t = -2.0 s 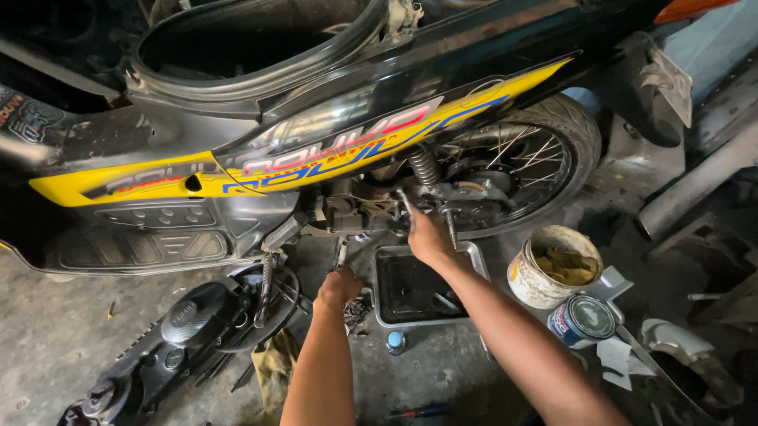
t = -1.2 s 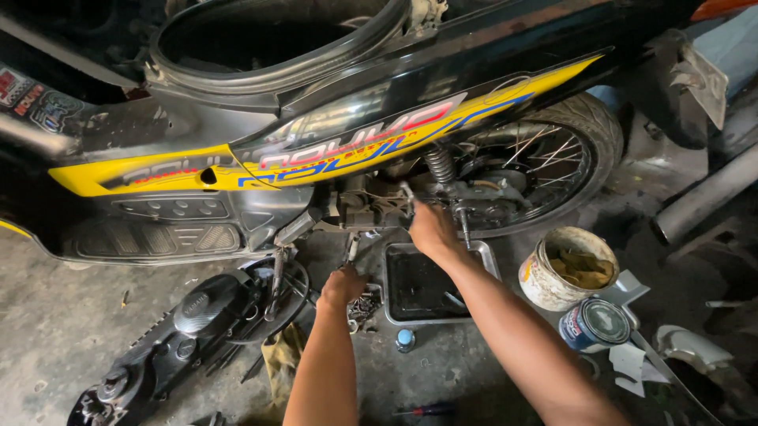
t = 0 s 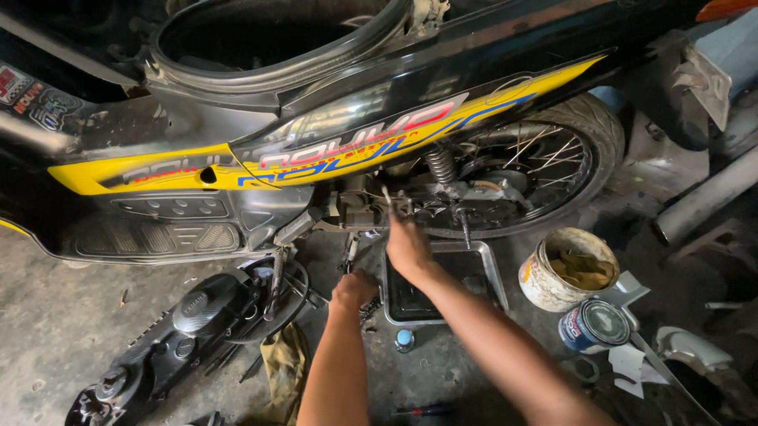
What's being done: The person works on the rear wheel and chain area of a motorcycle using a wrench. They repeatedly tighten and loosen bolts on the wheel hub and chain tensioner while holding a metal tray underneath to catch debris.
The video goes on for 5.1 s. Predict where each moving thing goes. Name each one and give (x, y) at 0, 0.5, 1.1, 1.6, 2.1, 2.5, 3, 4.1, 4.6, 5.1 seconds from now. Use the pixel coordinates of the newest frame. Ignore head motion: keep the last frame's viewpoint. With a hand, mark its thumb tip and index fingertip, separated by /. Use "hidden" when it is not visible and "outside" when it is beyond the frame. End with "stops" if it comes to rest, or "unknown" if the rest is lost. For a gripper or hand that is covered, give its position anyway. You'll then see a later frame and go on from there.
white toothbrush: (390, 205) (402, 198) (425, 195) (429, 197) (433, 197) (439, 201) hidden (441, 205) stops
clear plastic bottle with blue cap: (404, 340) (404, 340) (400, 310) (396, 284) (402, 242) (435, 222) (450, 208) (360, 243) (359, 241) (373, 239)
left hand: (372, 285)/(362, 289) (405, 342)/(395, 332) (400, 330)/(396, 321) (384, 270)/(371, 256) (392, 197)/(381, 208) (429, 200)/(436, 201) (441, 188)/(430, 196) (375, 215)/(363, 226) (371, 213)/(359, 222) (383, 214)/(367, 223)
right hand: (394, 235)/(387, 208) (415, 220)/(413, 206) (434, 216)/(434, 203) (438, 218)/(438, 206) (443, 218)/(443, 205) (452, 227)/(451, 211) (455, 232)/(459, 238) (452, 220)/(456, 213) stops

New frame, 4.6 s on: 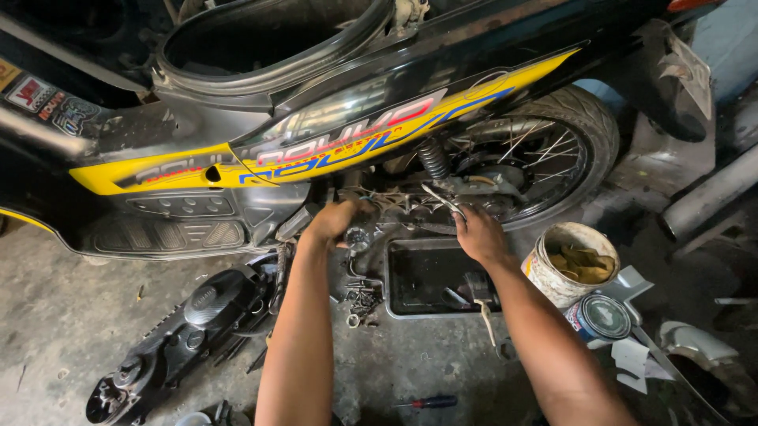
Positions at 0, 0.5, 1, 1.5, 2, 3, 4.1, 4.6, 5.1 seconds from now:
white toothbrush: (442, 200) (442, 199) (441, 198) (435, 198) (421, 195) (376, 197) (388, 202) (395, 201) (387, 203)
clear plastic bottle with blue cap: (359, 232) (372, 230) (383, 227) (376, 228) (354, 219) (344, 224) stops
left hand: (373, 207)/(362, 217) (384, 208)/(370, 217) (398, 205)/(384, 217) (396, 224)/(378, 208) (359, 235)/(341, 210) (357, 243)/(333, 211) stops
right hand: (453, 216)/(458, 208) (455, 214)/(459, 207) (453, 215)/(458, 209) (443, 218)/(441, 223) (432, 214)/(432, 219) (381, 224)/(380, 211) (394, 239)/(395, 225) (405, 230)/(406, 226) (386, 236)/(386, 236)

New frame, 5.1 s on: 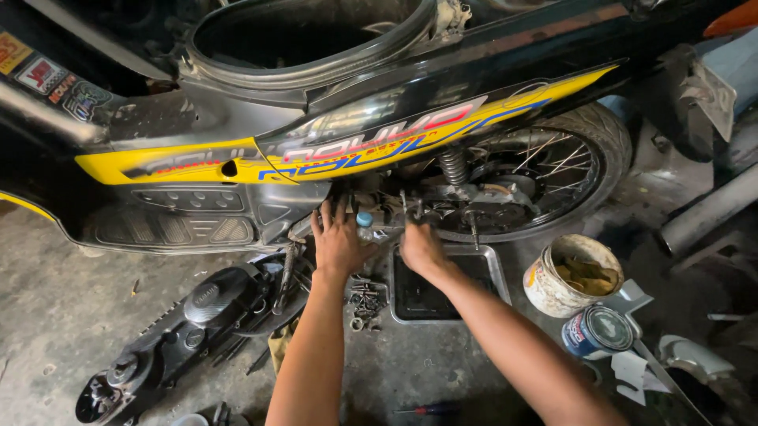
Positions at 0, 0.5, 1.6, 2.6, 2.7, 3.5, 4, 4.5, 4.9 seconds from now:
right hand: (404, 241)/(403, 241) (415, 239)/(415, 242) (408, 235)/(406, 248) (414, 241)/(412, 246) (409, 237)/(407, 242) (415, 225)/(414, 238) (408, 236)/(404, 233) (412, 224)/(409, 212) (399, 229)/(397, 226)

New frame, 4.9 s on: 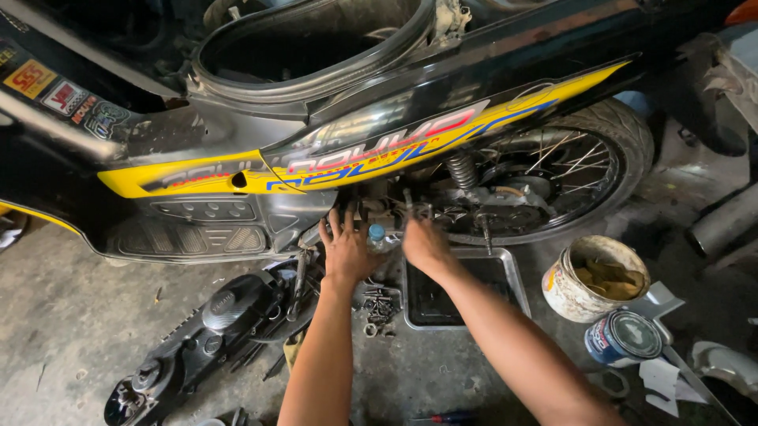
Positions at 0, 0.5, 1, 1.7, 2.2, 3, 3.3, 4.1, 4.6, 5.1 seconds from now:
white toothbrush: (410, 206) (428, 203) (440, 205) (426, 208) (436, 208) (446, 209) (448, 208) (433, 211) (438, 215) (440, 214)
right hand: (407, 234)/(406, 231) (431, 223)/(431, 218) (443, 221)/(442, 220) (434, 233)/(428, 217) (439, 224)/(444, 241) (451, 237)/(450, 227) (452, 241)/(453, 220) (437, 245)/(436, 222) (443, 251)/(441, 224) (446, 244)/(447, 228)

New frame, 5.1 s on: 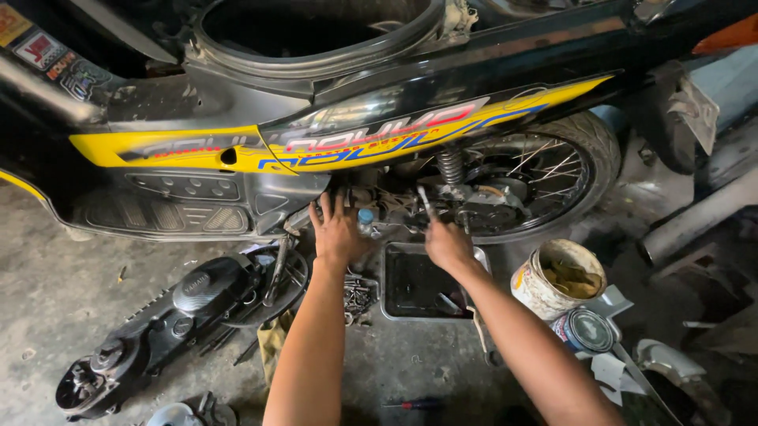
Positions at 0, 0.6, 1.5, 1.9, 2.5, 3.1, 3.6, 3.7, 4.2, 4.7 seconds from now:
white toothbrush: (426, 205) (434, 207) (441, 205) (442, 202) (430, 202) (445, 207) (452, 205) (460, 205) (469, 206) (468, 205)
right hand: (430, 234)/(431, 219) (438, 240)/(435, 216) (443, 232)/(440, 221) (446, 218)/(446, 207) (433, 232)/(431, 216) (450, 240)/(448, 214) (466, 237)/(455, 212) (483, 239)/(472, 209) (486, 224)/(481, 208) (479, 226)/(478, 220)

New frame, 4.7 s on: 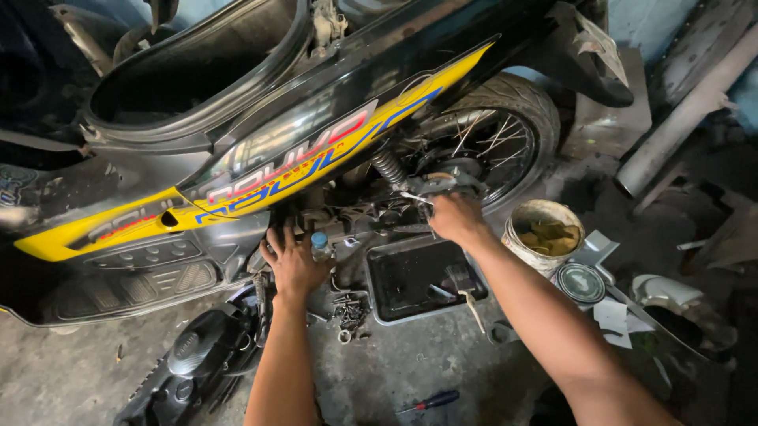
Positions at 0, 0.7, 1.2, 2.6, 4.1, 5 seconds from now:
white toothbrush: (420, 200) (415, 205) (402, 206) (381, 208) (390, 207) (397, 206)
right hand: (435, 217)/(435, 212) (425, 223)/(427, 227) (413, 232)/(413, 235) (386, 226)/(386, 230) (400, 224)/(405, 219) (406, 220)/(407, 219)

